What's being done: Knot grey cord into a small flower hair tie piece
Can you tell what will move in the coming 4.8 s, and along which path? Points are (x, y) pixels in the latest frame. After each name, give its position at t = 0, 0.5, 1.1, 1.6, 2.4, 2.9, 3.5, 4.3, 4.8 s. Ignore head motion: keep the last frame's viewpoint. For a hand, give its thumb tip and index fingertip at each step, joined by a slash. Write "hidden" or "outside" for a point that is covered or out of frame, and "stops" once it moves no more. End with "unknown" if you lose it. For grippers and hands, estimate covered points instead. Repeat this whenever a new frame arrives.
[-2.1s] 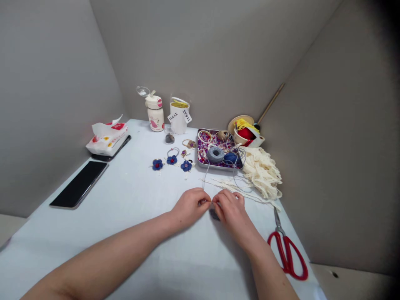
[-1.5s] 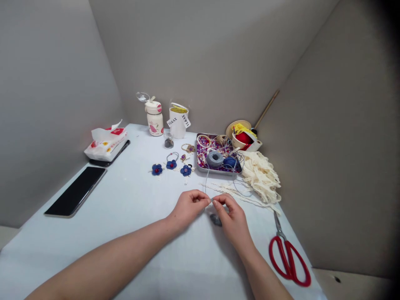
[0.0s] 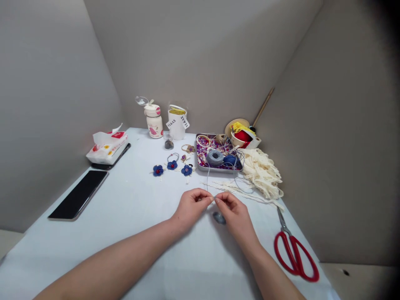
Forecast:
grey cord with knotted petal: (214, 197) (215, 200) (212, 204) (213, 198) (215, 202) (214, 200) (215, 202) (215, 209) (214, 198)
left hand: (213, 199)/(213, 201) (210, 202)/(213, 203) (208, 204)/(213, 207) (212, 199)/(213, 202) (211, 205)/(214, 205) (212, 202)/(213, 203) (212, 204)/(215, 205) (211, 209)/(215, 213) (212, 198)/(212, 200)
right hand: (217, 199)/(216, 201) (219, 201)/(218, 204) (218, 202)/(215, 204) (216, 200)/(216, 202) (218, 204)/(219, 207) (218, 201)/(217, 203) (218, 203)/(219, 206) (220, 209)/(218, 211) (216, 200)/(215, 201)

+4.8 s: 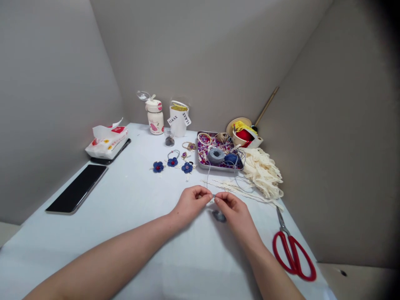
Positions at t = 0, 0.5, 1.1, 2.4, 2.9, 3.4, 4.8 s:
grey cord with knotted petal: (214, 196) (215, 199) (214, 203) (216, 196) (215, 198) (214, 204) (216, 199)
right hand: (216, 198)/(215, 199) (219, 198)/(218, 201) (219, 203)/(218, 207) (219, 197)/(218, 199) (220, 200)/(219, 203) (219, 203)/(217, 206) (219, 200)/(220, 204)

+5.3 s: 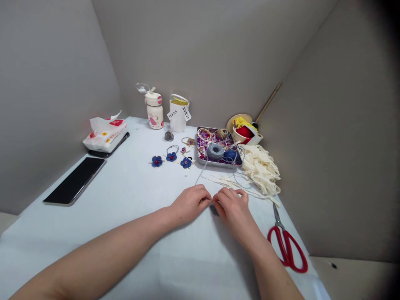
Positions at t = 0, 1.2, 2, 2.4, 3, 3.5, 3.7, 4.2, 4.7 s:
grey cord with knotted petal: (212, 201) (214, 193) (212, 198) (213, 188) (214, 192) (212, 195) (212, 188) (214, 190) (213, 194)
left hand: (208, 201)/(211, 205) (209, 195)/(212, 197) (209, 199)/(212, 202) (212, 190)/(211, 193) (212, 193)/(213, 195) (209, 195)/(212, 198) (211, 189)/(210, 190) (212, 192)/(212, 192) (210, 195)/(212, 197)
right hand: (216, 200)/(215, 205) (219, 195)/(219, 198) (218, 200)/(215, 200) (218, 191)/(216, 191) (219, 193)/(219, 198) (218, 195)/(215, 197) (219, 192)/(216, 192) (217, 192)/(217, 195) (218, 196)/(218, 200)

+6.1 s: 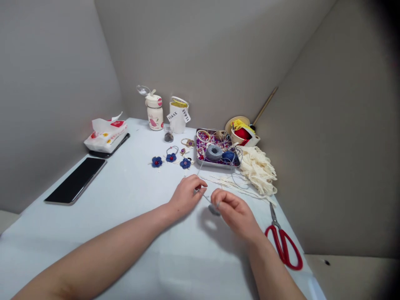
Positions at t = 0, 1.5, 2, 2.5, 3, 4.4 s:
grey cord with knotted petal: (212, 203) (212, 192) (212, 193) (210, 197) (211, 191) (211, 199)
left hand: (204, 189)/(207, 189) (211, 189)/(213, 187) (208, 195)/(210, 196) (206, 198)/(209, 200) (210, 192)/(208, 194) (206, 200)/(209, 202)
right hand: (219, 202)/(218, 207) (215, 192)/(214, 196) (215, 192)/(214, 196) (214, 198)/(214, 204) (213, 193)/(212, 194) (214, 199)/(213, 203)

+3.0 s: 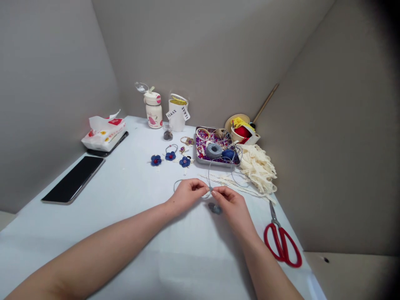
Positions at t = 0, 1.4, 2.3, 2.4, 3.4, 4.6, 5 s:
grey cord with knotted petal: (211, 189) (210, 198) (211, 188) (211, 189) (210, 199) (210, 189) (212, 190)
left hand: (210, 190)/(208, 193) (206, 198)/(208, 200) (210, 189)/(210, 191) (211, 190)/(210, 192) (205, 199)/(208, 201) (209, 190)/(208, 192) (208, 192)/(209, 192)
right hand: (213, 192)/(212, 192) (214, 198)/(213, 202) (213, 191)/(212, 190) (213, 191)/(212, 192) (214, 200)/(214, 204) (212, 191)/(212, 193) (214, 191)/(214, 195)

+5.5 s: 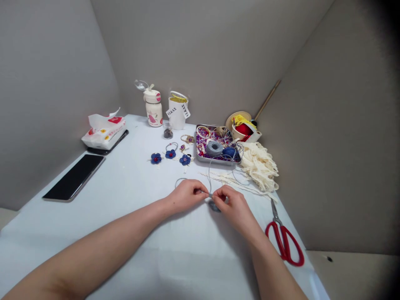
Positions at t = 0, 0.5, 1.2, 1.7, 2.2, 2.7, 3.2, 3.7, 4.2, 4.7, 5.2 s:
grey cord with knotted petal: (211, 195) (210, 183) (211, 186) (212, 189) (211, 194) (210, 188) (211, 190) (210, 198) (210, 183) (211, 185) (212, 191)
left hand: (205, 195)/(208, 198) (208, 184)/(207, 187) (210, 188)/(210, 189) (208, 191)/(209, 193) (206, 196)/(209, 197) (208, 189)/(209, 191) (208, 192)/(210, 193) (205, 198)/(208, 200) (209, 185)/(208, 187) (211, 189)/(209, 190) (208, 193)/(208, 194)
right hand: (216, 197)/(214, 201) (217, 188)/(214, 189) (215, 187)/(214, 191) (216, 189)/(216, 194) (215, 194)/(214, 199) (213, 189)/(212, 192) (214, 190)/(213, 194) (215, 199)/(214, 203) (215, 189)/(213, 188) (214, 188)/(214, 191) (215, 192)/(215, 196)

